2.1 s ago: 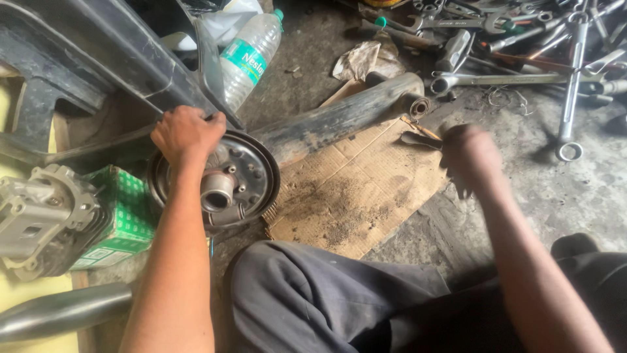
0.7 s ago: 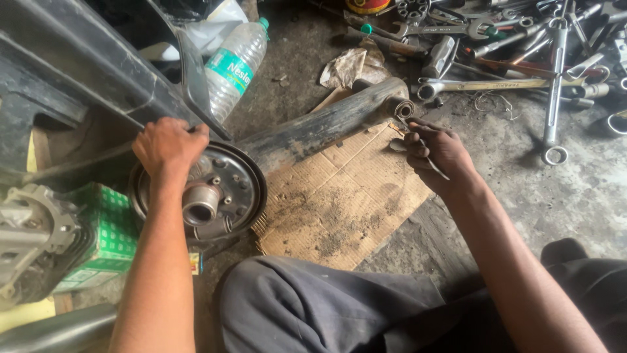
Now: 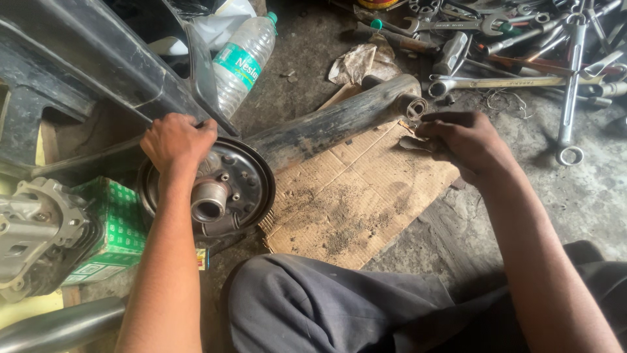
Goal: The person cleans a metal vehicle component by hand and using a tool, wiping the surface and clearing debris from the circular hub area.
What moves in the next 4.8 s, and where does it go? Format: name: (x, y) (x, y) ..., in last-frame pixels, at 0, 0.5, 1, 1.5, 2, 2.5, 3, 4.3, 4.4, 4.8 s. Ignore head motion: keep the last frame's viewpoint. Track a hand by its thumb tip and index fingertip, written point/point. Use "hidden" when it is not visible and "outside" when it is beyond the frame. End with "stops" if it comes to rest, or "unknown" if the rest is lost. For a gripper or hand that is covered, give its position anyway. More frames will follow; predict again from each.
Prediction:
metal trailing arm with round brake hub plate: (272, 149) (274, 151) (274, 149) (277, 152) (274, 157) (298, 135) (276, 135) (285, 130) stops
flat serrated steel scraper blade: (436, 150) (434, 147) (433, 154) (433, 149) (436, 137) (433, 136) (456, 129) (434, 98) (438, 101) (427, 98)
left hand: (208, 122)/(196, 135) (208, 121)/(196, 129) (210, 118)/(194, 126) (206, 123)/(189, 124) (205, 151)/(197, 157) (322, 113)/(310, 98) (365, 129)/(341, 88) (348, 135)/(347, 80) stops
right hand: (425, 126)/(420, 125) (422, 115)/(418, 120) (417, 122)/(420, 122) (417, 132)/(428, 129) (428, 139)/(433, 135) (428, 132)/(431, 124) (452, 132)/(447, 128) (449, 100)/(424, 90) (446, 97)/(430, 95) (440, 102)/(423, 101)

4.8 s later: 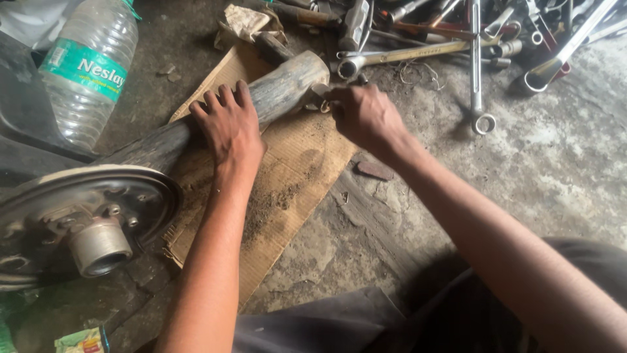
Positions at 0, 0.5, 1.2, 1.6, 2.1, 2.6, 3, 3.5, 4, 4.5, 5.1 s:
metal trailing arm with round brake hub plate: (167, 150) (164, 149) (161, 149) (163, 146) (162, 148) (138, 157) (139, 156) (139, 156) (143, 153) (141, 154) (148, 156)
flat serrated steel scraper blade: (328, 94) (341, 88) (318, 102) (231, 183) (336, 83) (314, 94) (322, 96) (292, 104) (287, 92) (324, 82) (359, 81)
left hand: (253, 144)/(235, 80) (249, 142)/(233, 79) (252, 139)/(233, 79) (258, 136)/(233, 80) (252, 140)/(235, 79) (220, 157)/(196, 96) (217, 150)/(196, 103) (219, 154)/(196, 104) (223, 151)/(198, 100) (223, 154)/(200, 106) (232, 155)/(201, 104)
right hand: (342, 98)/(326, 98) (342, 101)/(333, 94) (324, 109)/(318, 98) (253, 191)/(232, 180) (337, 94)/(334, 77) (323, 110)/(314, 101) (322, 104)/(320, 96) (308, 109)/(303, 100) (325, 102)/(333, 99) (327, 96)/(331, 106) (367, 84)/(367, 92)

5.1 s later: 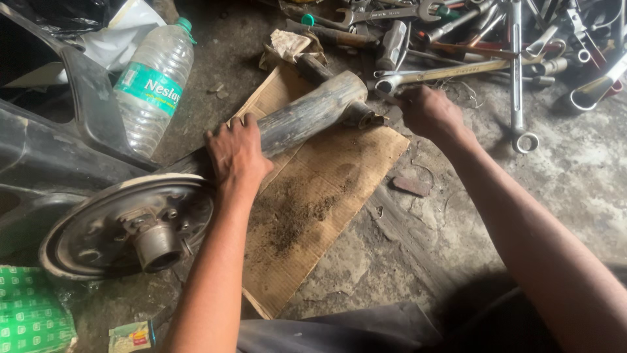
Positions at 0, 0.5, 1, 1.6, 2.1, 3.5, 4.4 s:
metal trailing arm with round brake hub plate: (198, 167) (197, 162) (200, 160) (202, 160) (203, 163) (206, 163) (212, 154)
flat serrated steel scraper blade: (394, 98) (407, 131) (426, 131) (421, 135) stops
left hand: (271, 167)/(246, 120) (270, 163)/(244, 115) (273, 159)/(247, 116) (271, 156)/(249, 116) (273, 158)/(248, 115) (277, 160)/(253, 120) (271, 154)/(251, 111)
right hand: (402, 102)/(401, 109) (398, 170)/(425, 177) (378, 132)/(385, 119) (353, 96)/(356, 88) (351, 87)/(350, 80) (335, 99)/(356, 74) (303, 107)/(311, 82)

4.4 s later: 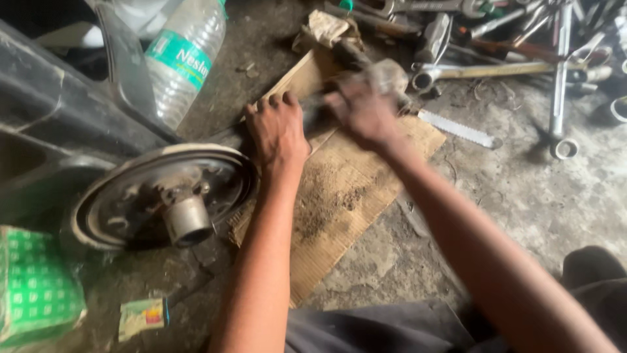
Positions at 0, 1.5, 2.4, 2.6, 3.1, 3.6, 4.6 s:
left hand: (297, 146)/(282, 100) (302, 149)/(284, 104) (300, 144)/(285, 103) (297, 143)/(285, 98) (303, 133)/(287, 98) (305, 145)/(285, 103) (301, 142)/(284, 99)
right hand: (335, 99)/(345, 74) (345, 115)/(376, 82) (372, 79)/(390, 64) (324, 124)/(344, 89) (313, 129)/(334, 93) (357, 146)/(381, 101) (420, 103)/(416, 104)

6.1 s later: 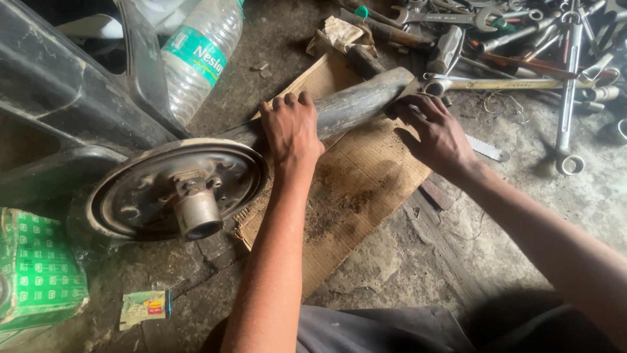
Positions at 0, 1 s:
right hand: (398, 129)/(392, 113) (400, 111)/(393, 100)

